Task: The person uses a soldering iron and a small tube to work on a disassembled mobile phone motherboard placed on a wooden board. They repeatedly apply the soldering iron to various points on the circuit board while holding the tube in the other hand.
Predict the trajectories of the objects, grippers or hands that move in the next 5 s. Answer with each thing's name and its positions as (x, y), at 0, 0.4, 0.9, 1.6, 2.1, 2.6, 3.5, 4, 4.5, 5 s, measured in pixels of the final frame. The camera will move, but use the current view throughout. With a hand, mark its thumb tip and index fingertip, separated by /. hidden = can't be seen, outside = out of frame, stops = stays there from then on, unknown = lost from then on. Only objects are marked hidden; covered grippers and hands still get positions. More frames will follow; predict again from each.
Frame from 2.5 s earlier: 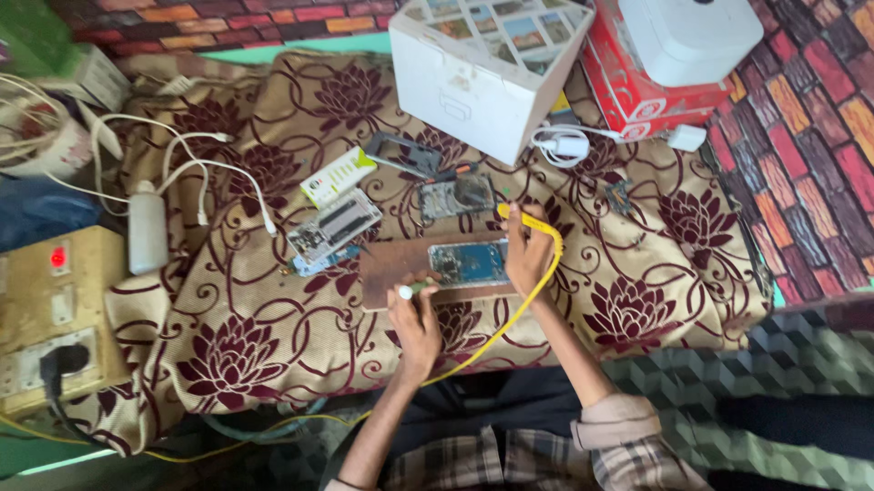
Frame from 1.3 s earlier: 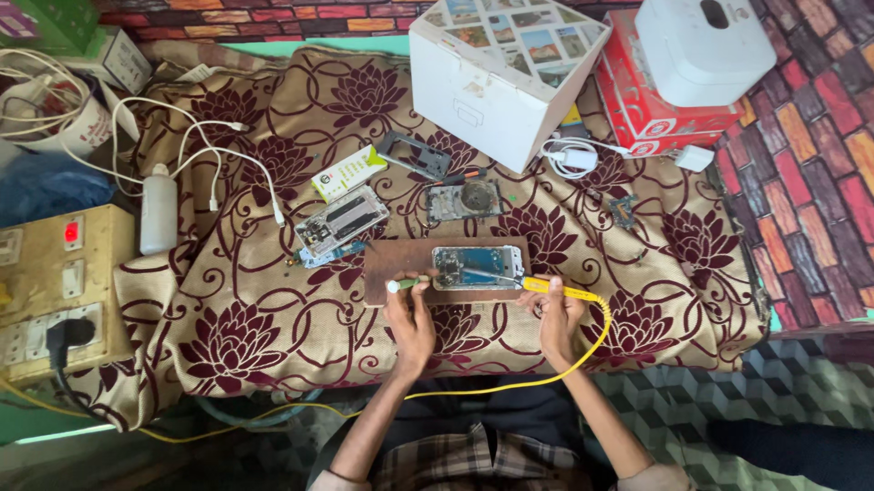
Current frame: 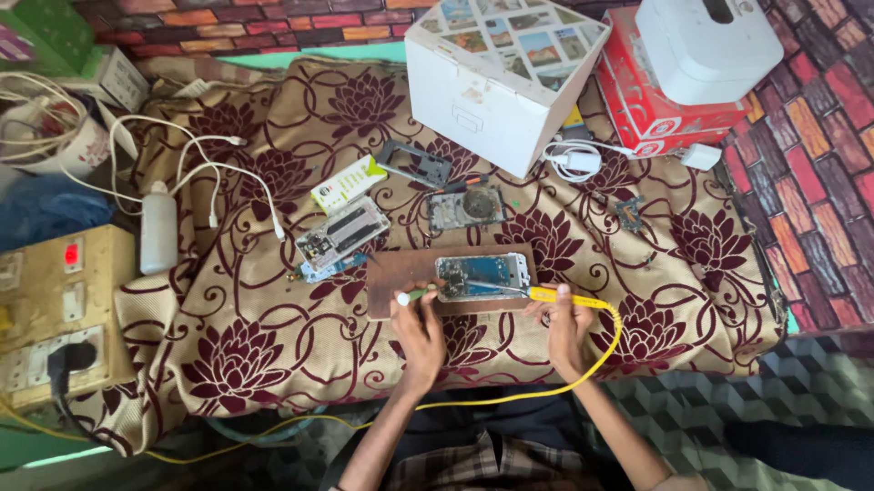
yellow soldering iron: (541, 293) (543, 290) (534, 277) (545, 279) (557, 275) (535, 283) (541, 283) (530, 285) (534, 290) (528, 302)
right hand: (564, 287)/(540, 288) (561, 284)/(541, 287) (538, 261)/(549, 283) (559, 269)/(541, 293) (578, 273)/(554, 275) (553, 282)/(539, 279) (560, 278)/(545, 282) (545, 284)/(533, 282) (549, 286)/(539, 289) (541, 305)/(540, 300)

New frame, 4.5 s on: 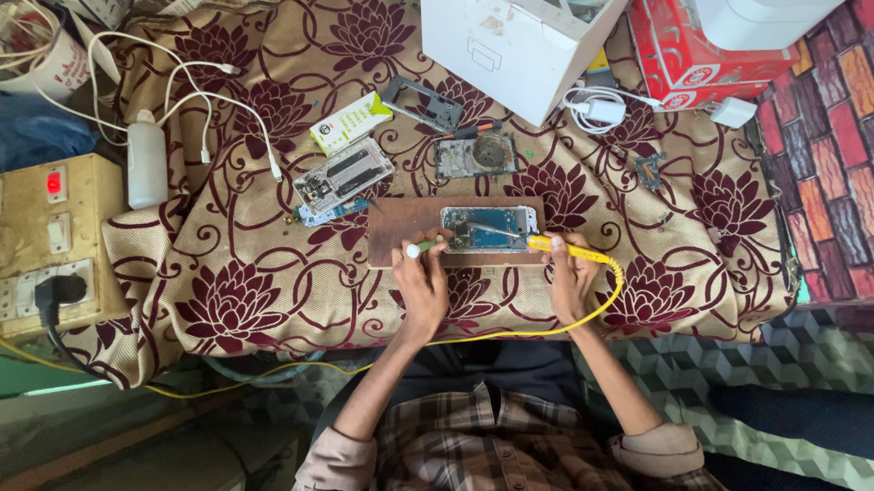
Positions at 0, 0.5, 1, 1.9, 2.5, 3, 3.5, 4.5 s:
yellow soldering iron: (539, 243) (533, 255) (554, 222) (534, 171) (550, 201) (548, 244) stops
small green tube-shaped tool with white cap: (422, 247) (422, 248) (424, 243) (421, 243) (410, 240) (404, 238) (414, 235) (403, 221)
left hand: (430, 244)/(434, 242) (428, 246)/(433, 242) (431, 244)/(434, 236) (429, 244)/(432, 236) (426, 240)/(431, 234) (417, 232)/(419, 223) (426, 235)/(427, 225) (396, 221)/(412, 212)
right hand: (556, 239)/(545, 242) (546, 258)/(546, 253) (569, 228)/(568, 216) (543, 170)/(536, 177) (574, 202)/(555, 198) (575, 236)/(548, 239) stops

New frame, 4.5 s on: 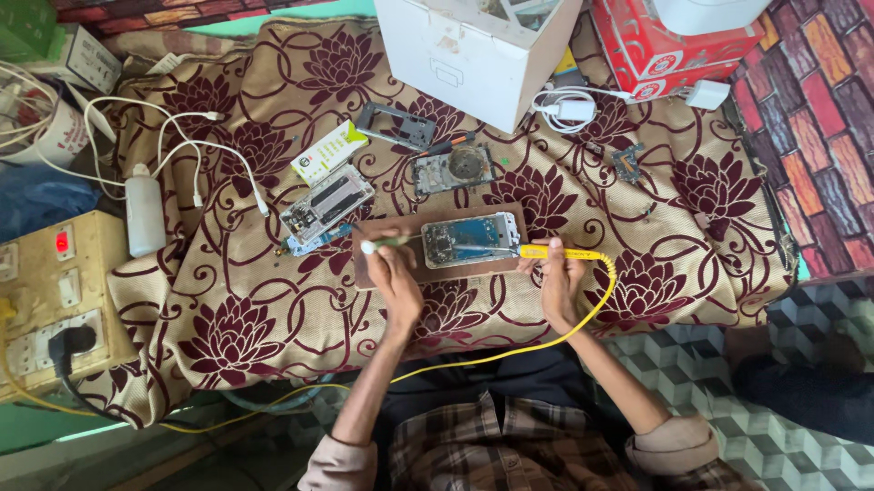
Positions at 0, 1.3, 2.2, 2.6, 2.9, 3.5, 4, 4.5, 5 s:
yellow soldering iron: (533, 251) (532, 252) (499, 209) (492, 210) (496, 216) (520, 238) (520, 239) (541, 237) (532, 243)
left hand: (379, 243)/(394, 233) (402, 239)/(370, 218) (410, 241)/(370, 222) (405, 242)/(368, 216) (406, 243)/(370, 216) (408, 245)/(373, 217) (408, 245)/(375, 219) (404, 241)/(373, 219) (405, 238)/(374, 218)
right hand: (558, 241)/(532, 246) (555, 245)/(538, 249) (470, 208)/(488, 218) (484, 212)/(495, 219) (484, 197)/(505, 221) (527, 223)/(525, 243) (536, 223)/(530, 245) (561, 230)/(550, 237) (549, 233)/(542, 244)

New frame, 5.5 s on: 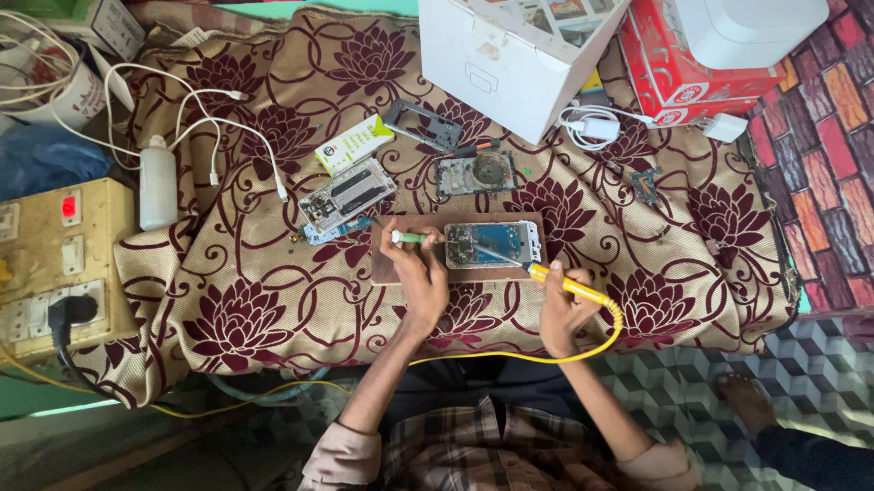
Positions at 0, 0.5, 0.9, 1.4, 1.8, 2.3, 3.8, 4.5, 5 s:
yellow soldering iron: (539, 271) (532, 282) (540, 281) (536, 280) (534, 282) (534, 279) (542, 194) (533, 193) (555, 216)
left hand: (426, 245)/(396, 218) (428, 242)/(399, 217) (429, 242)/(398, 220) (433, 240)/(407, 222) (432, 235)/(405, 218) (431, 238)/(421, 226) stops
right hand: (553, 265)/(554, 281) (549, 279)/(545, 292) (554, 279)/(549, 287) (549, 281)/(545, 292) (548, 281)/(547, 294) (551, 275)/(547, 289) (551, 192)/(545, 192) (541, 190)/(531, 198) (567, 222)/(556, 214)

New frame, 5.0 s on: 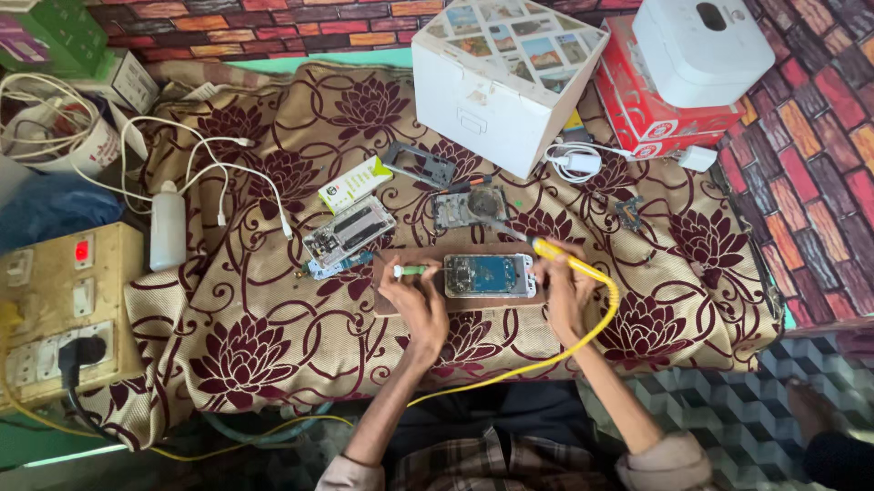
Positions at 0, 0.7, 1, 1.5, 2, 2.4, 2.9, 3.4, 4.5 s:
yellow soldering iron: (545, 248) (545, 300) (540, 302) (541, 298) (544, 300) (544, 295) (533, 290) (524, 267) (546, 293)
left hand: (426, 274)/(413, 262) (427, 276)/(425, 265) (427, 275)/(414, 265) (428, 271)/(435, 269) (431, 276)/(433, 267) (431, 272)/(433, 267) (437, 278)/(441, 271) (435, 270)/(424, 262) (433, 272)/(426, 259)
right hand: (557, 254)/(546, 246) (563, 294)/(546, 295) (558, 297)/(544, 297) (560, 294)/(543, 294) (563, 294)/(545, 293) (557, 293)/(544, 292) (535, 284)/(537, 299) (531, 256)/(534, 276) (562, 283)/(548, 289)

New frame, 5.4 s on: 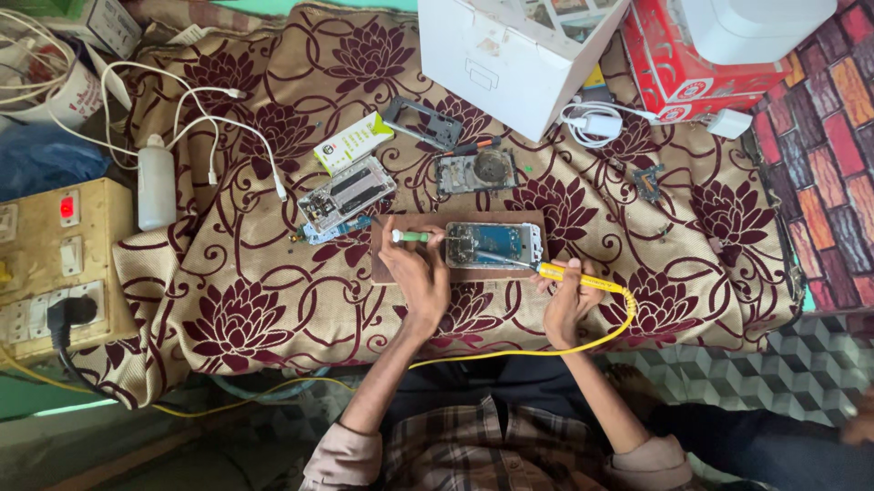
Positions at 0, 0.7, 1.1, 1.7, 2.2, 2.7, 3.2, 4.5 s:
small green tube-shaped tool with white cap: (411, 236) (410, 234) (412, 237) (417, 238) (413, 236) (229, 219) hidden hidden
left hand: (430, 244)/(399, 215) (432, 240)/(403, 215) (432, 243)/(407, 222) (435, 239)/(403, 217) (431, 240)/(412, 218) (244, 241)/(222, 225) (154, 236)/(67, 231) (134, 248)/(90, 253)

